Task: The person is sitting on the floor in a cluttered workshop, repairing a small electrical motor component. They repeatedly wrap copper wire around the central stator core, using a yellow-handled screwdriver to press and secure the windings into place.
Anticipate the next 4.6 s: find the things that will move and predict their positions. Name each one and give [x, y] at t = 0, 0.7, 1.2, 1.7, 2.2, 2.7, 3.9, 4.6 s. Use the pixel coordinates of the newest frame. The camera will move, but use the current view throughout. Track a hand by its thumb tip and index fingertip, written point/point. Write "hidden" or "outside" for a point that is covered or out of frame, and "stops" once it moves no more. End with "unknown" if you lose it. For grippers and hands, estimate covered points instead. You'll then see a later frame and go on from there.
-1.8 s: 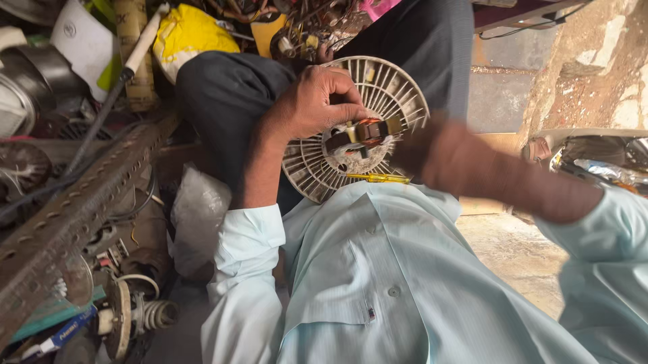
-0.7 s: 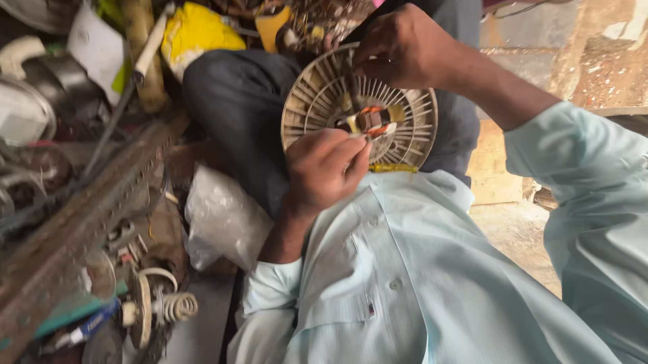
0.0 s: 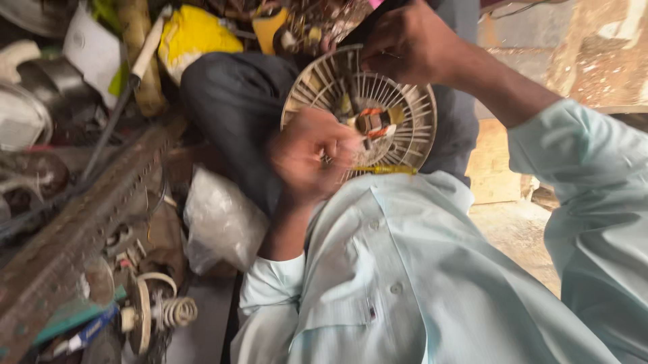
thin copper winding wire: [366, 109] [365, 108] [368, 118] [378, 119] [376, 95] [366, 118] [380, 71] [373, 143]
left hand: [353, 144]/[348, 134] [347, 119]/[340, 119] [378, 165]/[373, 159] [376, 106]/[366, 98] [357, 108]/[343, 107] [372, 156]/[367, 151] [374, 76]/[356, 80] [380, 179]/[383, 168]
right hand: [363, 62]/[361, 54] [372, 71]/[366, 62] [372, 91]/[375, 84] [424, 134]/[409, 125] [383, 51]/[381, 45] [368, 93]/[366, 80] [399, 31]/[393, 28] [396, 130]/[381, 124]

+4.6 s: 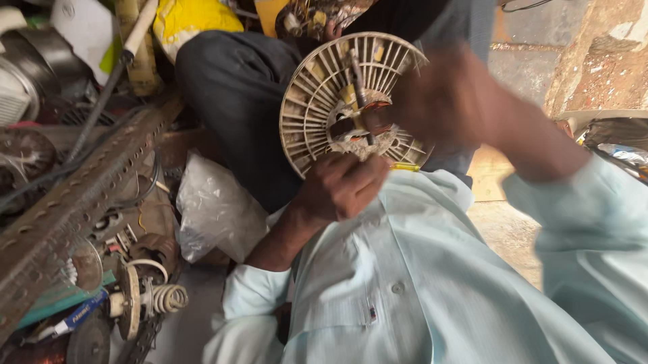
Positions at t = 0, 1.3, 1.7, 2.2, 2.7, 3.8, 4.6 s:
thin copper winding wire: [379, 136] [396, 164] [372, 105] [387, 145] [390, 106] [379, 95] [397, 74]
left hand: [383, 174]/[387, 163] [391, 157]/[392, 160] [352, 143]/[346, 136] [382, 165]/[388, 150] [386, 89]/[369, 75] [364, 124]/[354, 115] [381, 80]/[366, 75]
right hand: [404, 124]/[388, 117] [434, 206]/[412, 194] [371, 62]/[369, 58] [422, 182]/[405, 170] [435, 113]/[428, 105] [388, 51]/[382, 41] unknown

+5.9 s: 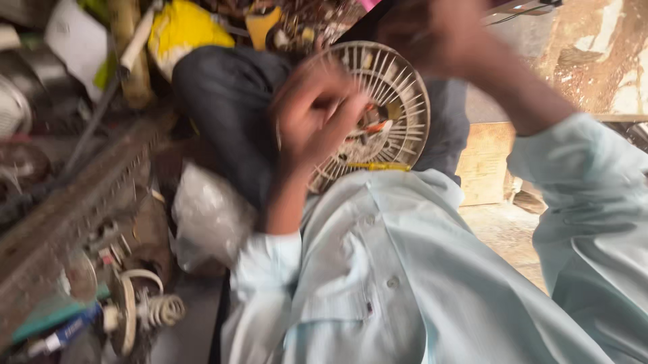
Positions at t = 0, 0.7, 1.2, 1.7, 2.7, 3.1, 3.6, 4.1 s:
thin copper winding wire: [373, 93] [386, 84] [370, 109] [383, 146] [384, 135] [372, 111] [378, 108] [388, 113]
round fan grille with motor stator: [353, 118] [353, 118] [353, 118] [353, 118] [364, 123] [373, 118] [373, 118] [364, 123]
left hand: [357, 105]/[345, 102] [367, 92]/[353, 90] [370, 142]/[365, 147] [366, 124]/[367, 112] [372, 89]/[364, 86] [375, 148]/[373, 141] [388, 152]/[390, 143] [383, 94]/[370, 86]
right hand: [390, 57]/[390, 47] [412, 58]/[405, 52] [380, 83]/[375, 78] [416, 178]/[417, 166] [415, 174]/[408, 171] [376, 86]/[372, 82] [389, 90]/[386, 83] [427, 117]/[428, 109]

